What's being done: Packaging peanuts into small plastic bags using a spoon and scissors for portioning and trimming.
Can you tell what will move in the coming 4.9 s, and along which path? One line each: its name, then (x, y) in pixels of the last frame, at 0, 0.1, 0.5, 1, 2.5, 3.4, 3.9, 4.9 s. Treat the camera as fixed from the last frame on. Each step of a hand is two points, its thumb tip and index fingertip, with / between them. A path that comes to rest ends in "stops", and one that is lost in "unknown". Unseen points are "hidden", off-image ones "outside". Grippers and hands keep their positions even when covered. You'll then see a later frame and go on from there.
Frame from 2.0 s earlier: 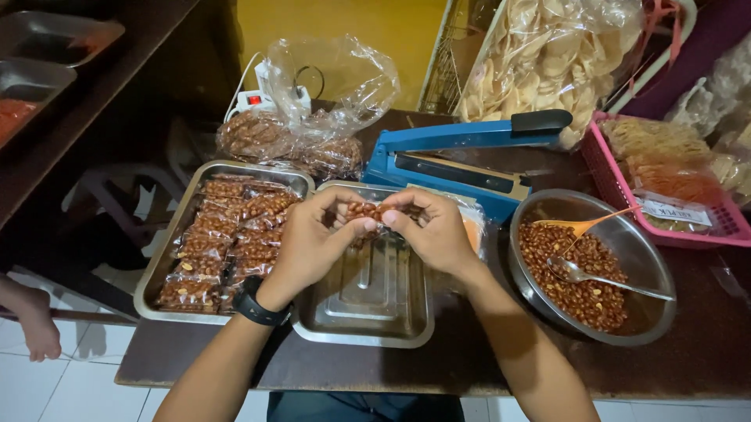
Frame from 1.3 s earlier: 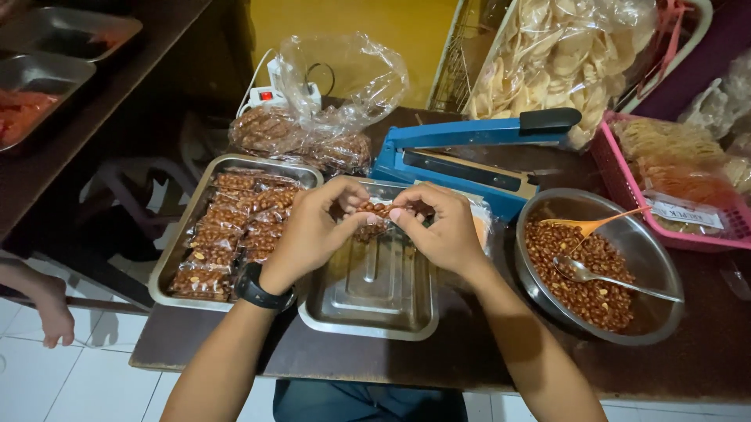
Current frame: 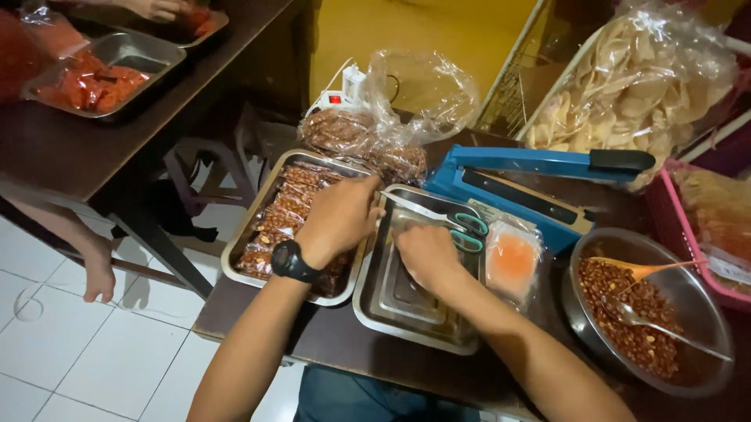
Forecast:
small clear packet of peanuts: hidden hidden (352, 200) (339, 190) (339, 191) (350, 185) stops
left hand: (378, 214)/(377, 192) (367, 212)/(364, 190) (339, 204)/(340, 196) (319, 187)/(325, 176) (321, 201)/(327, 194) (322, 219)/(335, 180) (444, 249)/(447, 227) (509, 282)/(511, 271)
right hand: (411, 250)/(410, 252) (404, 240)/(404, 239) (365, 196)/(364, 191) (356, 191)/(354, 187) (352, 197)/(350, 188) (410, 239)/(406, 232) (463, 270)/(468, 264) (508, 300)/(516, 293)

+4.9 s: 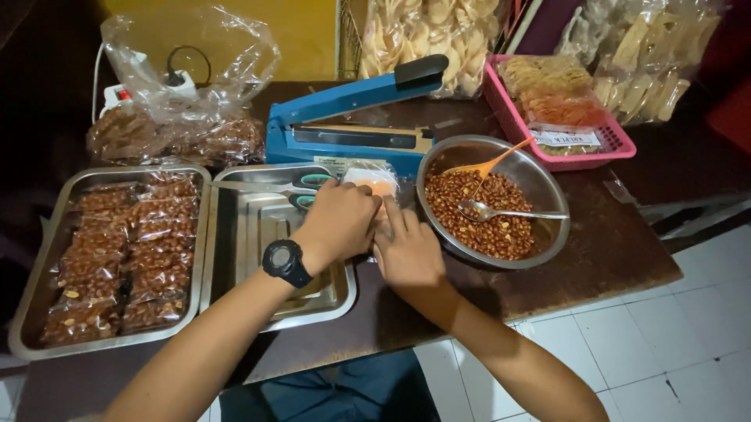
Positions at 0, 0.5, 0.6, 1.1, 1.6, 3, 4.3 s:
small clear plastic bag: (378, 211) (375, 206) (375, 206) (376, 212) (364, 187) (352, 208) (353, 216)
left hand: (370, 225)/(371, 213) (366, 220)/(368, 207) (365, 217)/(368, 204) (367, 219)/(374, 204) (344, 194)/(345, 174) (317, 193)/(325, 186) (342, 220)/(347, 199)
right hand: (372, 242)/(379, 232) (372, 248)/(376, 221) (370, 248)/(375, 215) (376, 236)/(379, 229) (385, 164)/(377, 186) (376, 167)/(363, 188) (345, 212)/(338, 206)

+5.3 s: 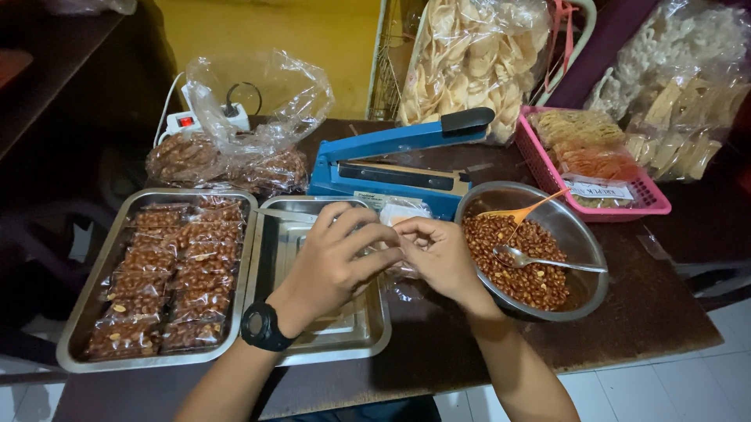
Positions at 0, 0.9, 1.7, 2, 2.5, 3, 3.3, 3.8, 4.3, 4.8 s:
small clear plastic bag: (402, 254) (405, 252) (410, 253) (440, 234) (517, 233) (519, 240) (519, 240) (533, 249) (530, 246) (535, 240)
metal spoon: (540, 261) (540, 261) (540, 261) (540, 261) (535, 257) (543, 260) (579, 249) (558, 250) (566, 242) (567, 238)
left hand: (402, 256)/(397, 255) (404, 262)/(400, 247) (407, 252)/(407, 249) (434, 227)/(428, 229) (509, 237)/(509, 231) (513, 238)/(510, 233) (507, 239)/(506, 233) (523, 257)/(523, 246) (518, 252)/(519, 239) (519, 238)/(520, 233)
right hand: (394, 236)/(387, 229) (395, 252)/(385, 229) (405, 244)/(399, 232) (501, 245)/(506, 229) (542, 260)/(541, 260) (547, 263)/(543, 267) (596, 252)/(584, 254) (562, 258)/(557, 257) (574, 254)/(566, 251) (576, 253)/(569, 248)

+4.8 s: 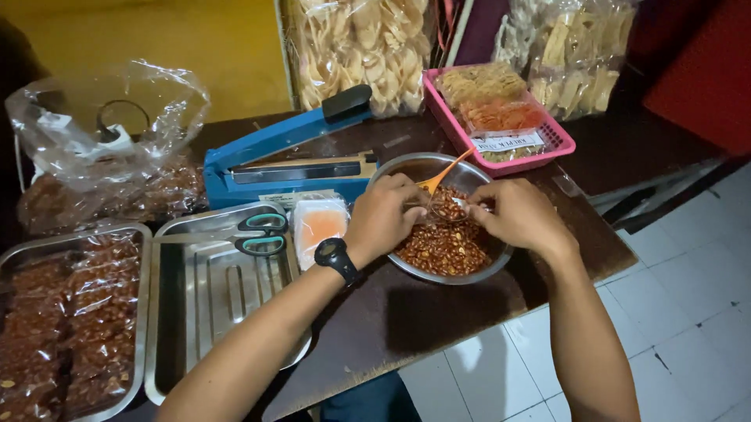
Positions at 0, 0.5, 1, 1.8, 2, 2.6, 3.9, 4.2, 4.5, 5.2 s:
small clear plastic bag: (437, 211) (444, 208) (440, 210) (439, 208) (447, 210) (441, 198) (383, 218) (322, 200) (303, 199) (384, 186)
metal spoon: (460, 204) (462, 209) (465, 204) (472, 204) (462, 210) (465, 186) (422, 259) stops
left hand: (421, 212)/(422, 207) (433, 215)/(430, 206) (427, 211)/(426, 204) (428, 211)/(427, 202) (436, 215)/(434, 205) (431, 207)/(426, 200) (373, 203)/(371, 196) (315, 202)/(312, 189) (293, 214)/(289, 193) (383, 206)/(377, 178)
right hand: (475, 216)/(471, 212) (468, 216)/(468, 210) (479, 215)/(475, 210) (487, 212)/(480, 209) (473, 213)/(472, 208) (477, 199)/(483, 196) (396, 180)/(396, 180) (331, 190)/(333, 191) (312, 181)/(313, 189) (429, 192)/(425, 193)

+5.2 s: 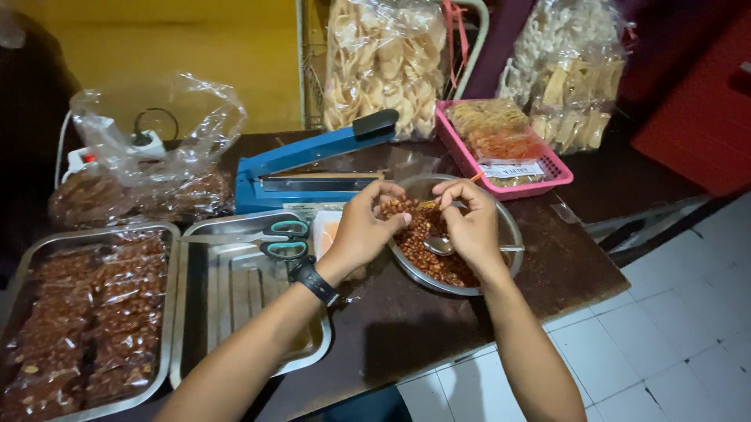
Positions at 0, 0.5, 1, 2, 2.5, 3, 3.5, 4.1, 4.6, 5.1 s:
small clear plastic bag: (407, 199) (431, 215) (430, 216) (440, 210) (444, 205) (437, 207) (437, 213) (318, 209) (289, 231) (288, 250)
metal spoon: (458, 247) (465, 244) (487, 231) (495, 181) (488, 198) (496, 191) (465, 251) stops
left hand: (405, 217)/(401, 192) (439, 224)/(437, 204) (426, 227)/(426, 202) (436, 232)/(437, 205) (430, 225)/(425, 199) (443, 221)/(440, 206) (435, 223)/(436, 210) (312, 215)/(308, 213) (279, 236)/(280, 230) (272, 241)/(282, 244)
right hand: (447, 207)/(445, 208) (470, 247)/(469, 247) (500, 247)/(492, 244) (505, 193)/(504, 188) (496, 206)/(495, 203) (514, 204)/(517, 201) (458, 203)/(450, 197) (326, 202)/(323, 203) (300, 227)/(300, 227) (298, 236)/(299, 242)

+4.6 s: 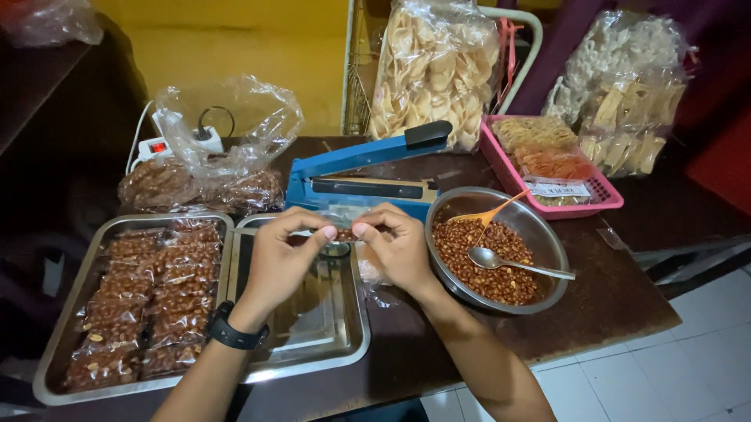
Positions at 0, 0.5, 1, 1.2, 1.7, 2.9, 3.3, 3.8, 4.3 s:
small clear plastic bag: (343, 227) (339, 245) (340, 256) (324, 257) (317, 245) (335, 252) (327, 237) (327, 227) (324, 233)
left hand: (333, 231)/(335, 226) (325, 236)/(334, 239) (331, 249)/(340, 251) (292, 213)/(297, 208) (285, 206)/(295, 213) (326, 252)/(331, 247) (322, 238)/(318, 227) (317, 233)/(312, 228) (317, 230)/(315, 233)
right hand: (353, 224)/(352, 224) (349, 233)/(348, 239) (344, 248)/(339, 247) (335, 272)/(336, 266) (335, 262)/(336, 257) (335, 244)/(334, 235) (330, 239)/(328, 223) (338, 226)/(334, 219) (336, 229)/(331, 228)

